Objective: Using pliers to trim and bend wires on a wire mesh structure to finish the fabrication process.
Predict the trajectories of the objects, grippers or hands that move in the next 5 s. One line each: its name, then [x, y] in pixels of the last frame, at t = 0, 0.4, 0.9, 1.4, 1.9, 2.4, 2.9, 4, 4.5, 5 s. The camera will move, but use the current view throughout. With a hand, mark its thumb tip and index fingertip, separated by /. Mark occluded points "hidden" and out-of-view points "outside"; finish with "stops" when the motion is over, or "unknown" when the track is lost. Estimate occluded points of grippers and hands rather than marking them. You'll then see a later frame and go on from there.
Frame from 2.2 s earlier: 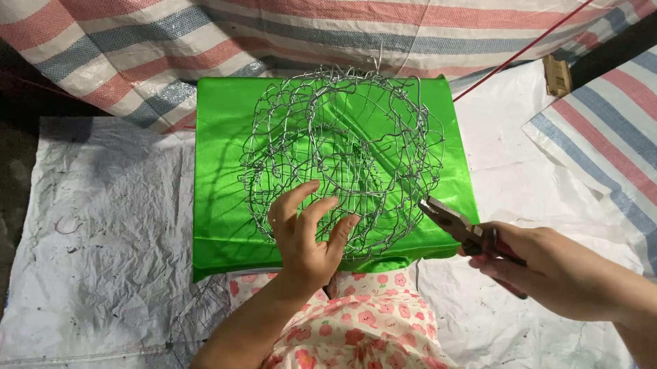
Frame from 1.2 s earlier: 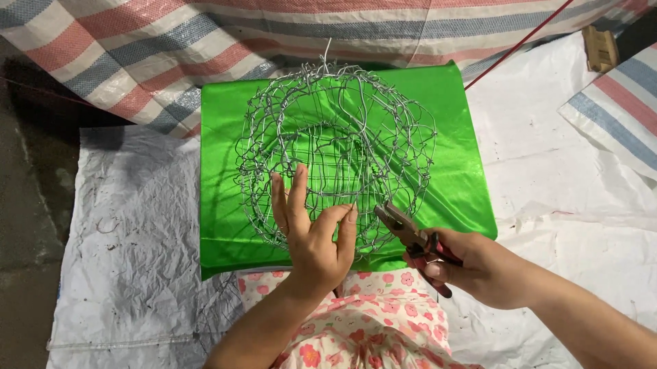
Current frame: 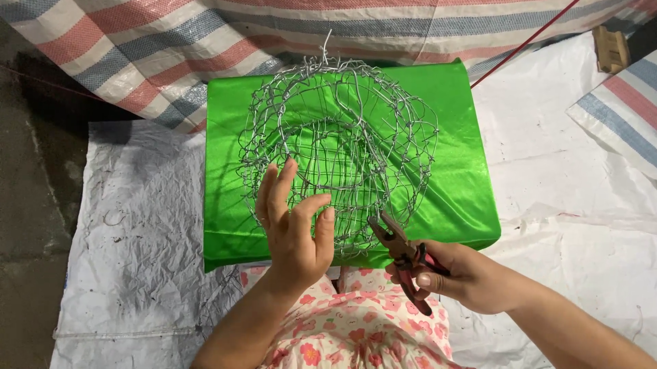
red and black pliers: [406, 259] [396, 265] [378, 268] [376, 265] stops
left hand: [331, 207]/[327, 195] [362, 209]/[352, 166] [347, 203]/[362, 168] [349, 201]/[342, 173] [361, 172]/[357, 162] [344, 181]/[340, 182] [351, 196]/[345, 188] [351, 192]/[349, 182] [346, 187]/[341, 184] [345, 187]/[349, 197]
right hand: [417, 279]/[400, 271] [405, 289]/[382, 272] [394, 294]/[360, 277] [391, 287]/[360, 273] [390, 291]/[360, 270] [390, 290]/[360, 268] stops

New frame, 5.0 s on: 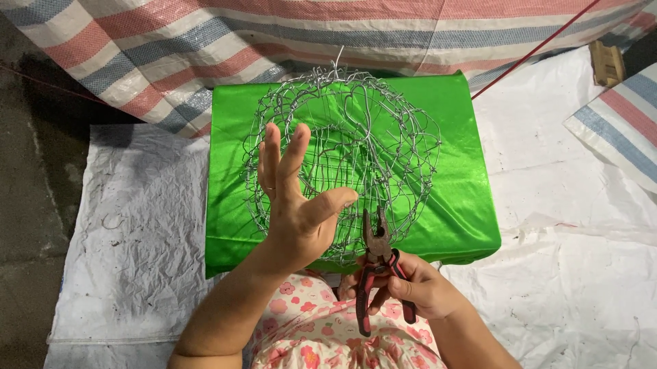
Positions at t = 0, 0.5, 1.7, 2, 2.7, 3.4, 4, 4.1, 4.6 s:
red and black pliers: [380, 262] [381, 263] [407, 257] [429, 248] [423, 250] [422, 255] [377, 254] [379, 260] [377, 250]
wire mesh basket: [343, 163] [343, 164] [358, 159] [361, 156] [364, 158] [359, 160] [354, 163] [353, 164] [344, 159]
left hand: [349, 188]/[354, 198] [352, 188]/[368, 190] [333, 205]/[340, 201] [357, 221]/[359, 200] [372, 201]/[369, 195] [334, 201]/[317, 182] [340, 200]/[268, 145] [338, 202]/[266, 145] [341, 204]/[279, 149]
right hand: [393, 286]/[362, 267] [394, 287]/[362, 272] [421, 282]/[388, 258] [440, 270]/[412, 242] [433, 269]/[405, 243] [433, 275]/[402, 249] [396, 268]/[358, 254] [400, 279]/[359, 257] [394, 260]/[358, 245]

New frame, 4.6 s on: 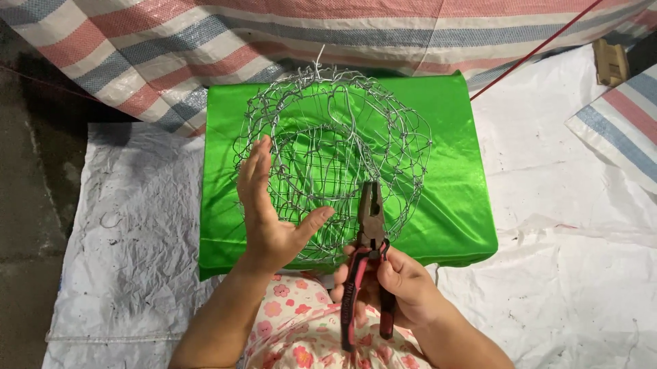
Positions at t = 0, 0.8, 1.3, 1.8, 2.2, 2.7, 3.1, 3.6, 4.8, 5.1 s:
red and black pliers: [369, 254] [355, 241] [358, 240] [365, 241] [362, 239] [357, 245] [364, 246] [366, 245] [361, 249] [367, 242]
left hand: [332, 208]/[267, 153] [326, 206]/[270, 156] [326, 206]/[273, 159] [331, 206]/[280, 159] [329, 204]/[281, 161] [330, 204]/[281, 158] [330, 202]/[285, 163] [330, 204]/[285, 164] [331, 208]/[287, 169] [334, 207]/[291, 169]
right hand: [385, 265]/[351, 249] [364, 254]/[337, 229] [366, 253]/[339, 232] [375, 243]/[348, 239] [371, 244]/[340, 235] [368, 254]/[331, 230] [378, 245]/[342, 239] [376, 248]/[348, 243] [376, 264]/[333, 243] [380, 247]/[354, 246]

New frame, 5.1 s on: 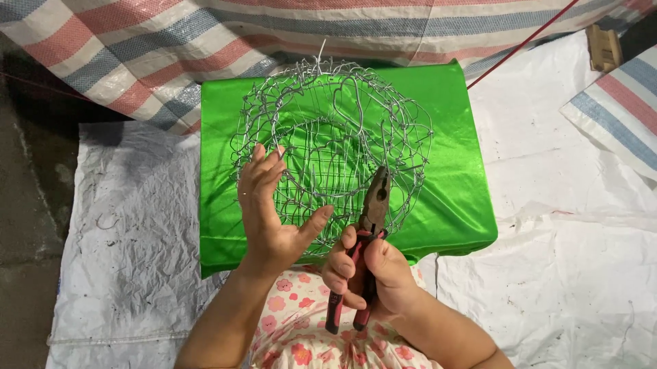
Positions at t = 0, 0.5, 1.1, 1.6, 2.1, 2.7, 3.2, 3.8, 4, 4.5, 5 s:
red and black pliers: [365, 238] [397, 270] [443, 246] [418, 227] [439, 231] [439, 234] [422, 250] [437, 210] [421, 199] [423, 206] [491, 227]
wire mesh basket: [333, 157] [335, 160] [320, 165] [333, 156] [330, 150] [321, 155] [320, 164] [317, 144] [308, 136] [302, 134] [321, 128]
left hand: [331, 204]/[286, 166] [306, 208]/[240, 154] [288, 179]/[279, 103] [236, 162]/[231, 135] [223, 174]/[206, 138] [220, 185]/[197, 149] [218, 182]/[200, 150] [186, 195]/[190, 182] [239, 241]/[233, 231] [271, 232]/[265, 206] [272, 244]/[253, 203]
right hand: [379, 243]/[352, 242] [398, 294]/[370, 260] [431, 260]/[421, 225] [405, 236]/[402, 207] [416, 247]/[413, 216] [415, 250]/[408, 221] [407, 273]/[391, 235] [426, 229]/[408, 195] [414, 210]/[397, 182] [414, 226]/[398, 197] [481, 230]/[476, 206]

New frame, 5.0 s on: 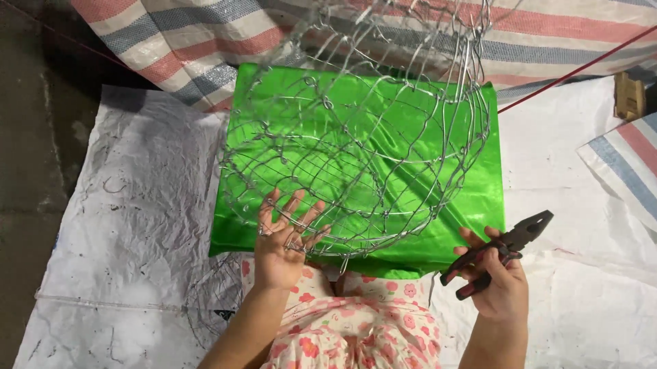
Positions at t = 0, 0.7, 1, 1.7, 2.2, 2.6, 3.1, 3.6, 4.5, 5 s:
red and black pliers: [501, 249] [465, 254] [459, 266] [469, 264] [506, 270] [413, 284] [403, 271] [403, 274] [391, 276] [404, 254]
wire mesh basket: [357, 128] [316, 117] [369, 132] [399, 140] [381, 145] [376, 143] [370, 142] [366, 141] [366, 146] [371, 145]
left hand: [291, 234]/[276, 191] [359, 217]/[328, 194] [402, 237]/[379, 205] [382, 135]/[372, 74] [357, 162]/[333, 160] [343, 187]/[320, 188] [336, 201]/[318, 200] [335, 207]/[316, 203] [328, 217]/[312, 212] [348, 218]/[325, 212]
right hand: [492, 251]/[489, 228] [455, 255]/[451, 233] [425, 273]/[430, 239] [445, 274]/[444, 246] [478, 278]/[478, 249] [415, 312]/[385, 279] [412, 290]/[381, 275] [410, 293]/[388, 282] [386, 297]/[366, 281] [388, 259]/[385, 247]

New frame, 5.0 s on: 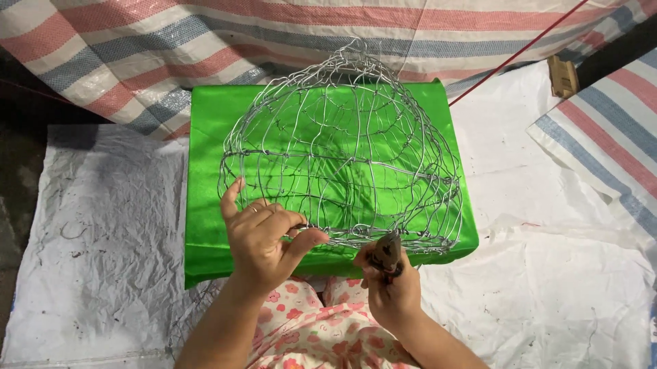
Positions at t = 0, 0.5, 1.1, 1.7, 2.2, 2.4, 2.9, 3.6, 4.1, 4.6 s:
red and black pliers: [386, 258] [433, 289] [437, 272] [434, 265] [435, 247] [446, 275] [457, 285] [441, 275] [442, 283] [430, 274]
left hand: [327, 234]/[305, 229] [322, 236]/[299, 230] [317, 239]/[297, 231] [322, 240]/[300, 233] [332, 240]/[308, 239] [328, 243]/[305, 238] [322, 253]/[301, 244] [333, 260]/[307, 247] stops
right hand: [372, 265]/[367, 254] [433, 312]/[401, 290] [439, 294]/[416, 291] [437, 286]/[449, 279] [454, 256]/[457, 228] [459, 294]/[458, 285] [458, 309]/[469, 321] [460, 296]/[462, 299] [459, 320]/[443, 308] [444, 302]/[448, 284]

